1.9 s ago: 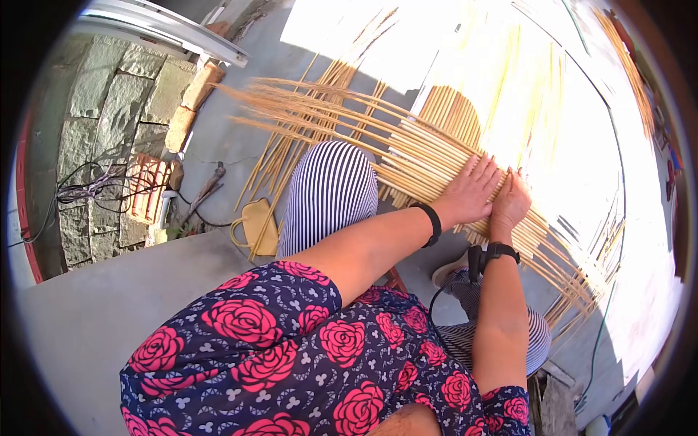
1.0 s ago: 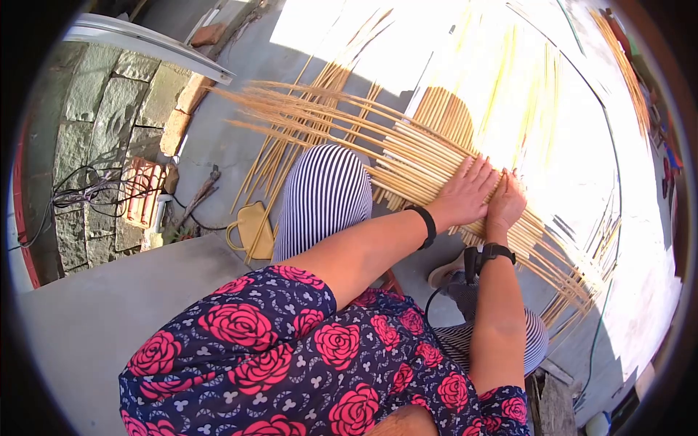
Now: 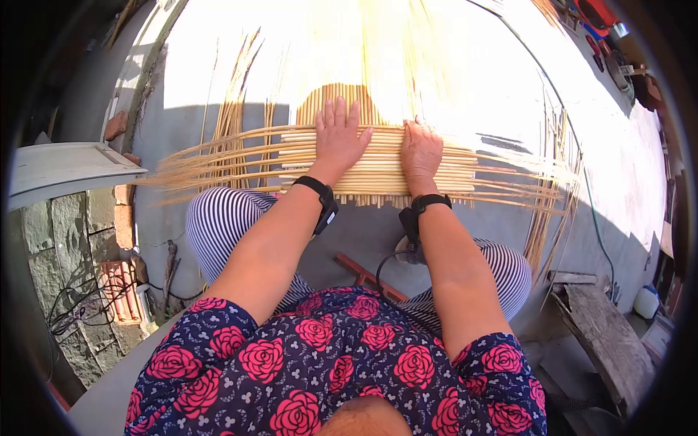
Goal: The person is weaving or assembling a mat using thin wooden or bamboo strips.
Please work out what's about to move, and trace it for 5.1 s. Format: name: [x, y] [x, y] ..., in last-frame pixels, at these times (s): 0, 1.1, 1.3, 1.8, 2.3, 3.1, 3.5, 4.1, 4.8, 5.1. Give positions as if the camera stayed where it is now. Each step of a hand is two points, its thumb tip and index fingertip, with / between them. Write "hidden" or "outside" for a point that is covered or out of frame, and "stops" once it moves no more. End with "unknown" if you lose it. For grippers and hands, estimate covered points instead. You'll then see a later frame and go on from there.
left hand: [369, 130]/[354, 102] [368, 131]/[364, 111] [372, 133]/[363, 110] [377, 136]/[378, 112] [390, 153]/[384, 126] [390, 152]/[384, 126] [388, 157]/[383, 129] [362, 199]/[355, 171] [349, 222]/[334, 183] [351, 218]/[334, 182]
right hand: [408, 128]/[410, 126] [409, 127]/[411, 131] [410, 129]/[410, 130] [411, 129]/[411, 128] [420, 128]/[419, 129] [406, 150]/[406, 145] stops

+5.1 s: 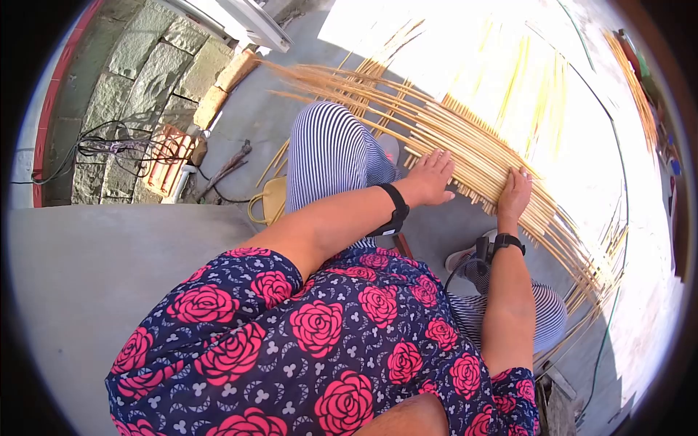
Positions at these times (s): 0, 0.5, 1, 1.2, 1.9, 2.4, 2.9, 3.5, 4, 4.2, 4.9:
pair of long thin reed stalks: hidden hidden hidden hidden hidden hidden hidden [388, 114] [362, 126] [333, 130] [243, 122]
left hand: [450, 196]/[451, 161] [473, 147]/[470, 119] [471, 149]/[468, 121] [471, 150]/[469, 122] [334, 43]/[339, 40] [301, 183]/[301, 180] [343, 163]/[343, 156] [363, 158]/[363, 157] [339, 160]/[343, 165] [318, 166]/[321, 171] [245, 165]/[244, 173]

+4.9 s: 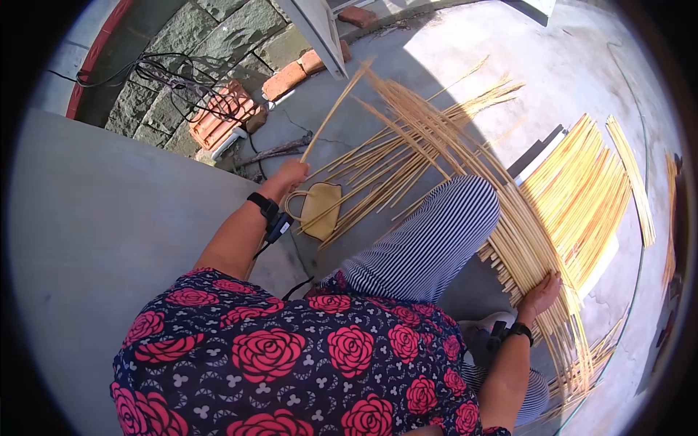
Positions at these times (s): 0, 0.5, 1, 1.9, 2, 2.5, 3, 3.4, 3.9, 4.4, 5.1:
pair of long thin reed stalks: [325, 121] [272, 67] [317, 86] [270, 173] [255, 183] [511, 66] [498, 144] [503, 163] [510, 153] [650, 261] [585, 293]
left hand: [311, 165]/[307, 173] [311, 95]/[321, 105] [390, 148]/[396, 151] [370, 189]/[374, 188] [354, 180]/[360, 177] [597, 195]/[597, 194] [560, 230]/[560, 228] [559, 236]/[560, 232] [562, 235]/[563, 236] [592, 238]/[586, 237] [541, 246]/[533, 235]
right hand: [549, 275]/[553, 271] [549, 276]/[553, 271] [549, 276]/[553, 272] [550, 277]/[553, 272] [550, 277]/[553, 273] [552, 276]/[554, 273] [564, 279]/[560, 279] [567, 285]/[565, 283] [567, 283]/[566, 281] [565, 282]/[565, 281] [569, 287]/[571, 285]

